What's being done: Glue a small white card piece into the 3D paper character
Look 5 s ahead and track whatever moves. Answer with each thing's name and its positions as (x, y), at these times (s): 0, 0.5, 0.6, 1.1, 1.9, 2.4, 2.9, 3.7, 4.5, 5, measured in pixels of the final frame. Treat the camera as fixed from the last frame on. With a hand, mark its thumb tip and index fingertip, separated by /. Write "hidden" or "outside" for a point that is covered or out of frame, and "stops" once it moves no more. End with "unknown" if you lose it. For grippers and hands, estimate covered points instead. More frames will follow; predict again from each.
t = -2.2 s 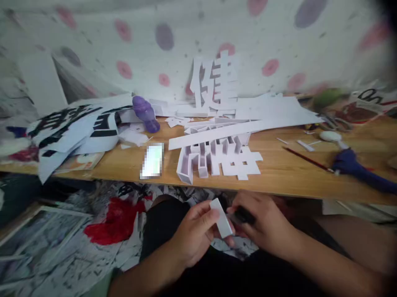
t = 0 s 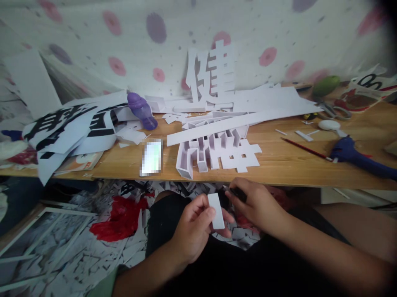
small white card piece: (216, 211) (206, 206) (205, 206) (208, 204) (222, 213) (218, 212) (222, 216) (219, 217) (222, 221) (228, 221)
black utility knife: (238, 195) (236, 201) (236, 202) (234, 203) (231, 207) (228, 212) (228, 204) (227, 207) (229, 203) (235, 208)
left hand: (216, 206)/(218, 214) (203, 209)/(203, 211) (201, 210)/(203, 211) (207, 204)/(212, 198) (222, 209)/(223, 216) (218, 209)/(218, 212) (222, 212)/(224, 218) (221, 213)/(224, 219) (223, 216)/(224, 220) (227, 217)/(229, 222)
right hand: (231, 195)/(232, 196) (223, 201)/(227, 207) (222, 203)/(226, 207) (224, 204)/(224, 206) (233, 204)/(227, 202) (230, 211)/(226, 208) (229, 204)/(224, 201) (228, 206)/(225, 204) (226, 203)/(226, 202) (237, 211)/(231, 208)

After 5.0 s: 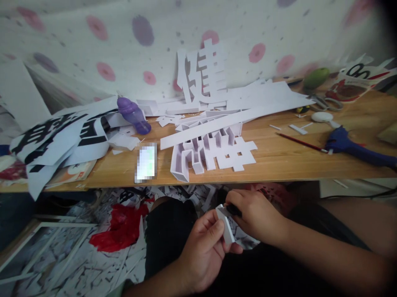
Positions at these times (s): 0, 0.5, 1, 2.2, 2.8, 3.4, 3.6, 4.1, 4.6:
small white card piece: (225, 225) (221, 224) (219, 220) (219, 220) (221, 223) (213, 222) (213, 226) (212, 211) (213, 202)
black utility knife: (233, 210) (233, 208) (232, 215) (235, 225) (231, 213) (230, 199) (227, 198) (226, 189) (276, 149)
left hand: (224, 220)/(227, 226) (221, 219)/(223, 223) (220, 217)/(223, 220) (219, 216)/(222, 218) (221, 218)/(223, 222) (212, 217)/(215, 221) (213, 219)/(217, 222) (208, 207)/(215, 211) (210, 199)/(219, 203)
right hand: (235, 212)/(229, 210) (233, 210)/(229, 208) (237, 216)/(229, 213) (240, 225)/(229, 222) (235, 213)/(229, 211) (220, 199)/(222, 204) (211, 205)/(211, 209) (211, 197)/(209, 193) (263, 151)/(268, 151)

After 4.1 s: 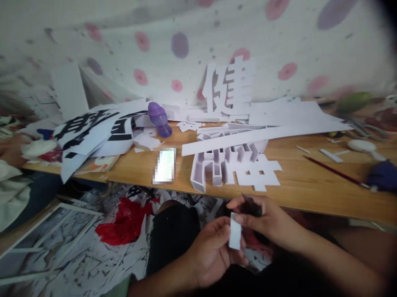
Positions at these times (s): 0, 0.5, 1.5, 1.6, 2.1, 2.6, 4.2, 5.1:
small white card piece: (235, 231) (236, 221) (243, 174) (236, 173) (234, 174) (233, 174) (234, 205) (231, 203)
black utility knife: (251, 209) (307, 173) (318, 177) stops
blue hot glue gun: (385, 177) (385, 177) (385, 177) (385, 177) (385, 177) (385, 177) (344, 205) (309, 224)
left hand: (231, 225)/(237, 230) (233, 216)/(243, 222) (220, 188)/(225, 185) (222, 179)/(229, 176) (218, 178)/(234, 171) (221, 180)/(234, 171) (225, 202)/(221, 197) (224, 201)/(218, 195)
right hand: (236, 215)/(232, 209) (293, 174)/(299, 175) (245, 174)/(246, 175) (239, 174)/(240, 174) (235, 174)/(235, 174) (236, 173)/(235, 174) (316, 228)/(302, 214) (294, 246)/(288, 243)

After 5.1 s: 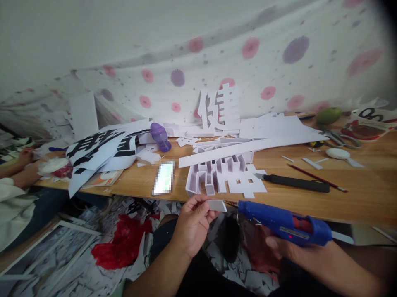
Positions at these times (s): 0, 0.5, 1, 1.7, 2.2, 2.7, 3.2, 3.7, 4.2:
small white card piece: (216, 205) (215, 204) (211, 201) (213, 197) (214, 198) (215, 196) (214, 198) (217, 201) (218, 203)
blue hot glue gun: (285, 224) (285, 226) (283, 231) (273, 238) (268, 238) (268, 232) (270, 232) (273, 229) (278, 226)
left hand: (210, 204)/(206, 200) (208, 203)/(204, 199) (206, 202)/(202, 198) (210, 204)/(208, 209) (211, 206)/(208, 210) (212, 206)/(210, 209) (212, 206)/(210, 210) (215, 210)/(215, 214) (216, 209)/(215, 214)
right hand: (268, 240)/(267, 241) (269, 242)/(266, 238) (268, 247)/(260, 232) (261, 242)/(266, 250) (257, 246)/(260, 252) (259, 242)/(262, 248) (260, 241)/(267, 248) (260, 235)/(271, 245) (261, 228)/(269, 239)

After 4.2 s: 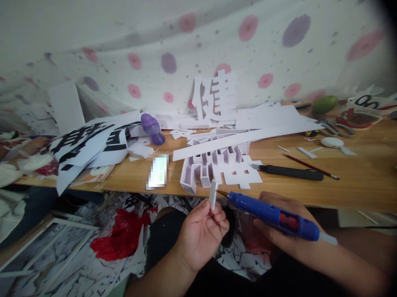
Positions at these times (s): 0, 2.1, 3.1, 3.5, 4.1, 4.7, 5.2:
small white card piece: (213, 196) (223, 195) (226, 171) (218, 176) stops
blue hot glue gun: (274, 216) (357, 178) stops
left hand: (211, 202)/(210, 207) (214, 190)/(213, 192) (200, 166)/(207, 165) (203, 175)/(216, 174) stops
right hand: (257, 219)/(264, 230) (366, 163)/(365, 158) (228, 171)/(227, 170) (223, 175)/(221, 175) stops

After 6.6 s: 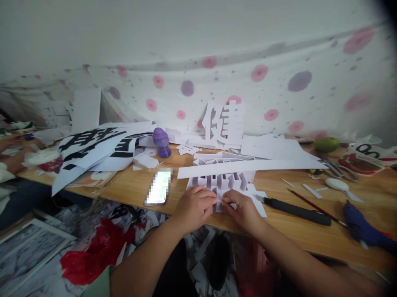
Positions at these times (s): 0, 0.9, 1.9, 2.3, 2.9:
left hand: (208, 204)/(221, 203) (208, 202)/(221, 203) (210, 203)/(217, 203) (209, 206)/(219, 208) (211, 209)/(213, 213)

